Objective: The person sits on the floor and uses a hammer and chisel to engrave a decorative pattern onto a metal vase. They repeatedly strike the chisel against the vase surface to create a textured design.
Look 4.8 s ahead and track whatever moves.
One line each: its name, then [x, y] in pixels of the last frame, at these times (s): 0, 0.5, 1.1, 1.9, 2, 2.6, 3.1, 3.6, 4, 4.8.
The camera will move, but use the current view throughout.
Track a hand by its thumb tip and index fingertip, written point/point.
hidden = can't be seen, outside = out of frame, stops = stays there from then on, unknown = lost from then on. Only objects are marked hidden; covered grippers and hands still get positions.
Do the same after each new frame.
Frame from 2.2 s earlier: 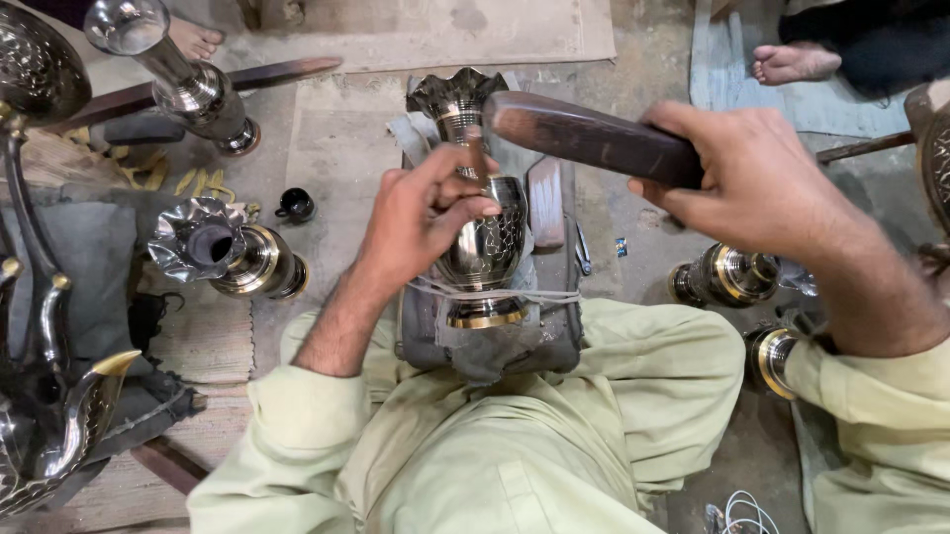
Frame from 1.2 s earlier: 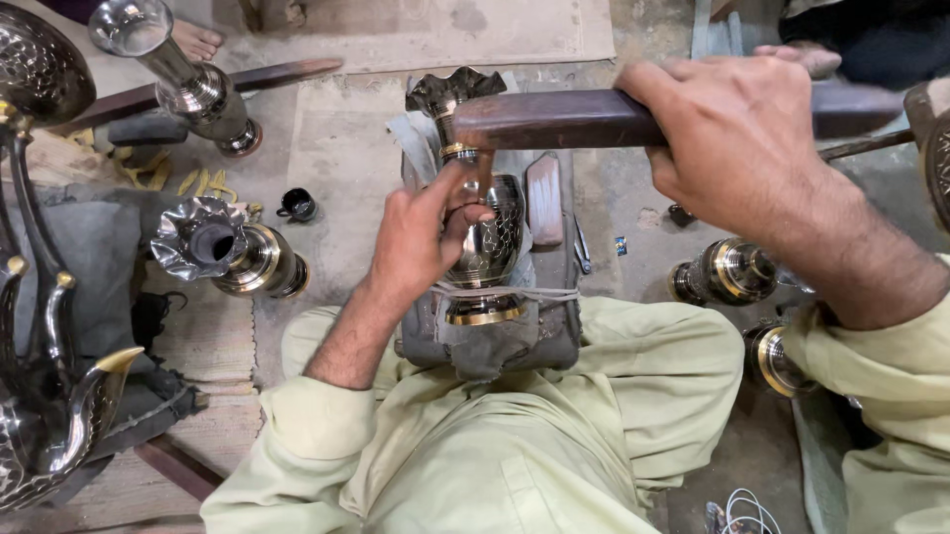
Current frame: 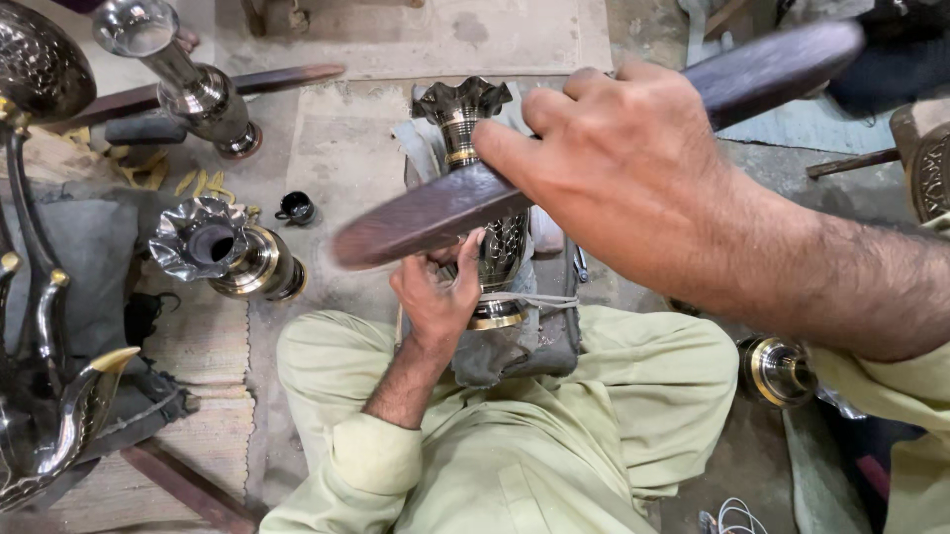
dark wooden mallet stick: [594, 148] [657, 145] [615, 304] [669, 184] [660, 164] [668, 130] [647, 190] [682, 207] [699, 246] [665, 284]
small metal chisel: hidden hidden [421, 197] [529, 193] [522, 191] [465, 207] [495, 186] [554, 203] [562, 226] [557, 224]
left hand: [473, 236]/[450, 233] [473, 250]/[451, 249] [449, 233]/[439, 198] [513, 230]/[517, 192] [504, 223]/[512, 182] [490, 227]/[467, 216] [496, 221]/[489, 190] [532, 238]/[540, 198] [520, 238]/[554, 215] [521, 239]/[546, 217]
right hand: [531, 171]/[517, 150] [573, 177]/[543, 151] [585, 332]/[591, 317] [680, 198]/[683, 146] [676, 197]/[670, 144] [640, 148]/[614, 100] [636, 224]/[654, 193] [689, 234]/[697, 196] [684, 267]/[698, 230] [669, 302]/[680, 279]

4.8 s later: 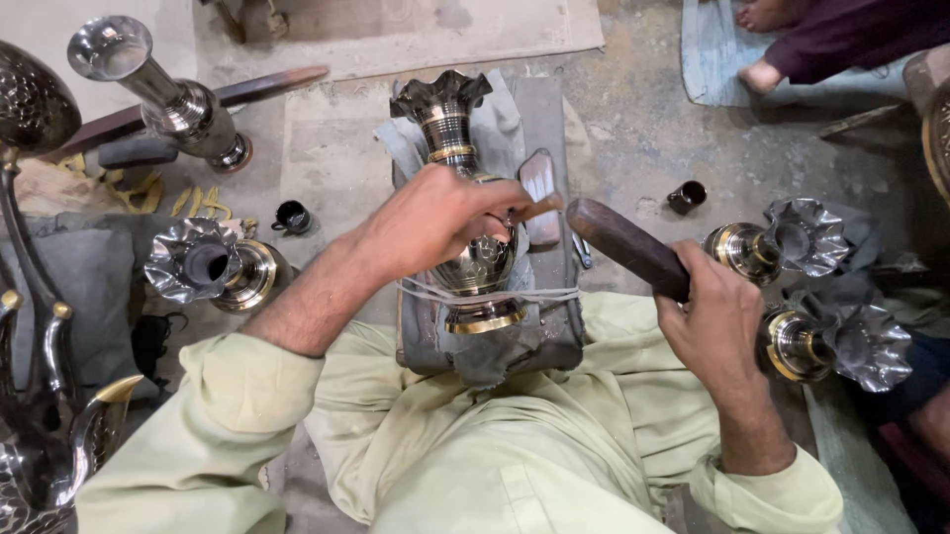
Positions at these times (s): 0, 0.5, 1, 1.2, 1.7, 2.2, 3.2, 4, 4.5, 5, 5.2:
dark wooden mallet stick: [656, 264] [656, 175] [644, 138] [650, 134] [632, 164] [692, 175] [710, 253] [662, 178] [652, 159] [666, 180] [666, 197]
small metal chisel: [533, 212] [506, 204] [467, 201] [457, 211] [481, 197] [519, 199] [540, 241] [485, 222] [448, 224] [500, 221] [521, 214]
left hand: [497, 230]/[521, 206] [489, 233]/[493, 202] [460, 224]/[456, 200] [470, 234]/[450, 213] [482, 230]/[471, 199] [507, 233]/[506, 199] [509, 252]/[529, 230] [471, 242]/[481, 216] [461, 233]/[450, 224] [475, 239]/[494, 213] [509, 244]/[511, 214]
right hand: [661, 282]/[671, 257] [677, 199]/[674, 157] [635, 156]/[613, 117] [620, 142]/[592, 101] [639, 188]/[635, 144] [689, 194]/[700, 146] [668, 266]/[692, 243] [648, 187]/[631, 143] [632, 170]/[600, 132] [682, 202]/[665, 159] [677, 215]/[678, 175]

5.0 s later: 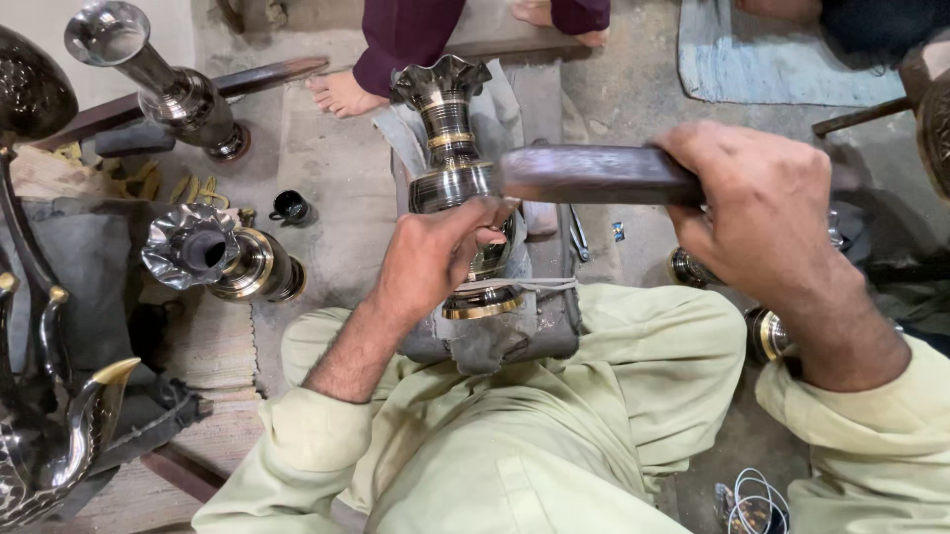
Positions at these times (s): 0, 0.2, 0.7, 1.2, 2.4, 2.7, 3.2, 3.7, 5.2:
dark wooden mallet stick: [668, 175] [666, 193] [665, 232] [678, 233] [666, 169] [667, 198] [701, 217] [641, 235] [657, 187]
small metal chisel: [502, 214] [523, 207] [538, 227] [504, 212] [481, 212] [514, 221] [540, 227] [493, 210] hidden
left hand: [477, 232]/[497, 206] [510, 237]/[513, 207] [477, 249]/[530, 218] [492, 239]/[498, 201] [483, 234]/[477, 205] [499, 243]/[502, 215] [501, 246]/[527, 220] [487, 237]/[487, 202] [487, 245]/[489, 226]
right hand: [682, 198]/[667, 154] [678, 211]/[679, 171] [672, 244]/[686, 215] [660, 244]/[689, 224] [645, 186]/[657, 155] [667, 212]/[663, 176] [674, 240]/[693, 215] [656, 263]/[655, 223] [643, 184]/[631, 160]

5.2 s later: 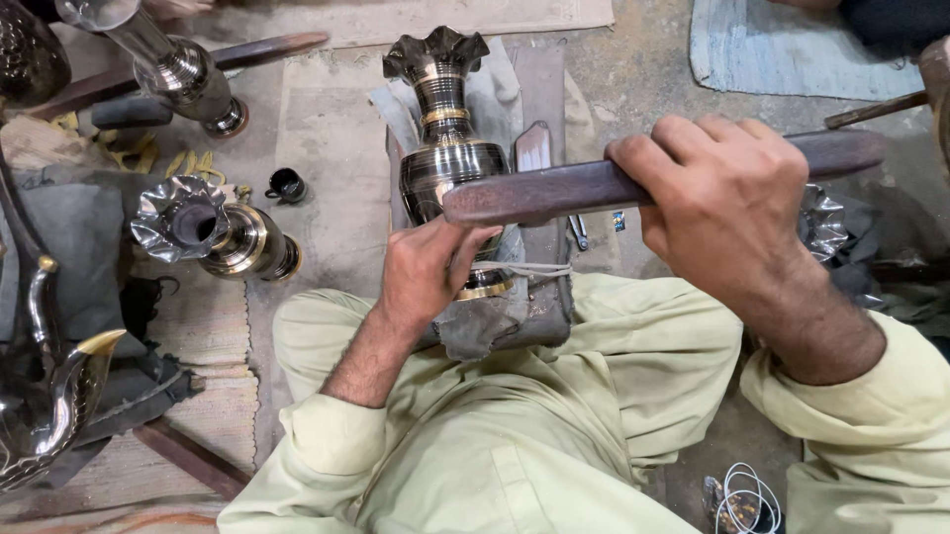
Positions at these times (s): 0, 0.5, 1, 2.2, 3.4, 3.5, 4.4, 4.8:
dark wooden mallet stick: [661, 178] [661, 178] [665, 221] [550, 201] [588, 291] [572, 299] [561, 141] [531, 128]
small metal chisel: hidden [513, 199] [541, 212] [378, 133] [371, 212] [379, 212] [414, 233] [414, 229]
left hand: [485, 232]/[488, 212] [495, 225]/[501, 197] [491, 229]/[532, 205] [429, 140]/[402, 123] [412, 239]/[393, 203] [416, 238]/[396, 199] [431, 229]/[412, 227] [439, 229]/[410, 228]
right hand: [647, 174]/[636, 149] [668, 193]/[672, 158] [661, 240]/[678, 212] [522, 224]/[533, 206] [572, 287]/[566, 285] [555, 294]/[557, 300] [529, 149]/[479, 127] [479, 137]/[443, 121]

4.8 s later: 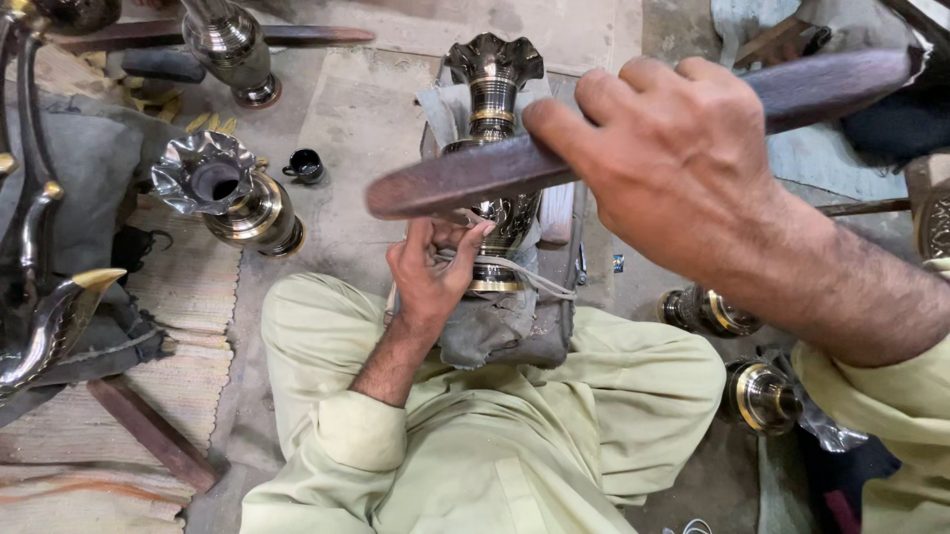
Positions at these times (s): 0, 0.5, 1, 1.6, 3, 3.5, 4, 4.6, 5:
dark wooden mallet stick: [638, 133] [625, 133] [689, 142] [713, 178] [701, 159] [700, 146] [727, 142] [745, 167] [717, 161]
small metal chisel: [460, 218] [467, 213] [475, 207] [520, 210] hidden hidden [487, 207] [470, 188] [500, 188]
left hand: [483, 223]/[457, 216] [482, 210]/[460, 211] [494, 213]/[480, 192] [495, 225]/[520, 192] [493, 224]/[473, 206] [477, 214]/[465, 201] [505, 214]/[488, 201] [493, 201]/[476, 182] [502, 217]/[494, 205]
right hand: [583, 133]/[558, 111] [608, 125]/[563, 103] [658, 147]/[632, 108] [703, 195]/[696, 147] [622, 154]/[622, 142] [652, 148]/[625, 133] [684, 141]/[659, 122] [713, 187]/[700, 139] [678, 158]/[652, 139]

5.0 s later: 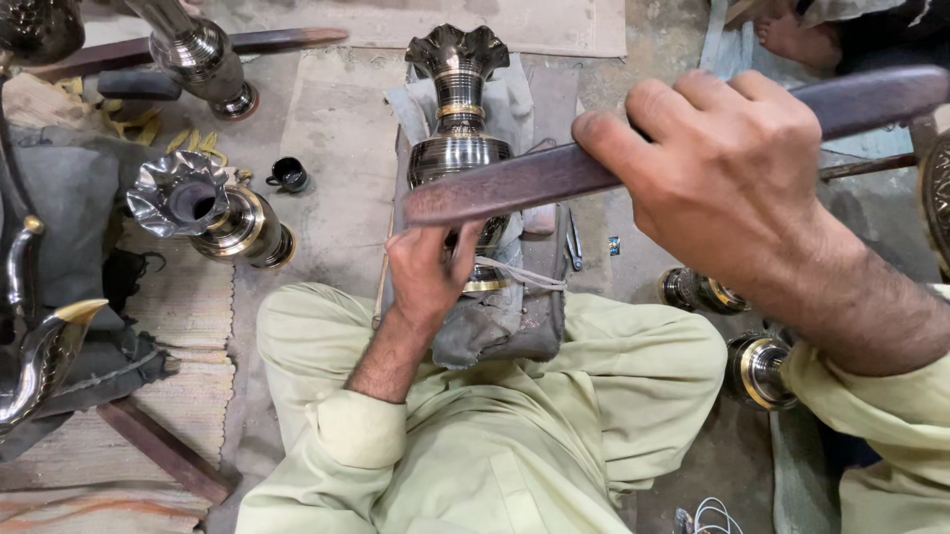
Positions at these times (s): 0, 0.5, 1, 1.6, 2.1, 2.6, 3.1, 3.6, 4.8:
dark wooden mallet stick: [675, 148] [726, 167] [694, 199] [512, 287] [507, 319] [588, 332] [573, 316] [602, 229] [702, 141]
small metal chisel: [470, 189] [510, 187] [541, 192] [431, 213] [433, 229] [388, 228] [418, 184] [450, 190] [511, 181]
left hand: [476, 217]/[466, 206] [507, 212]/[507, 179] [522, 221]/[528, 187] [475, 235]/[454, 211] [467, 242]/[447, 223] [414, 250]/[401, 217] [445, 219]/[436, 184] [478, 208]/[458, 187] [492, 209]/[504, 172]
right hand: [636, 147]/[606, 131] [707, 194]/[692, 140] [690, 225]/[706, 177] [508, 306]/[530, 286] [517, 322]/[519, 296] [555, 331]/[565, 317] [558, 324]/[553, 307] [600, 248]/[612, 217] [673, 168]/[705, 134]

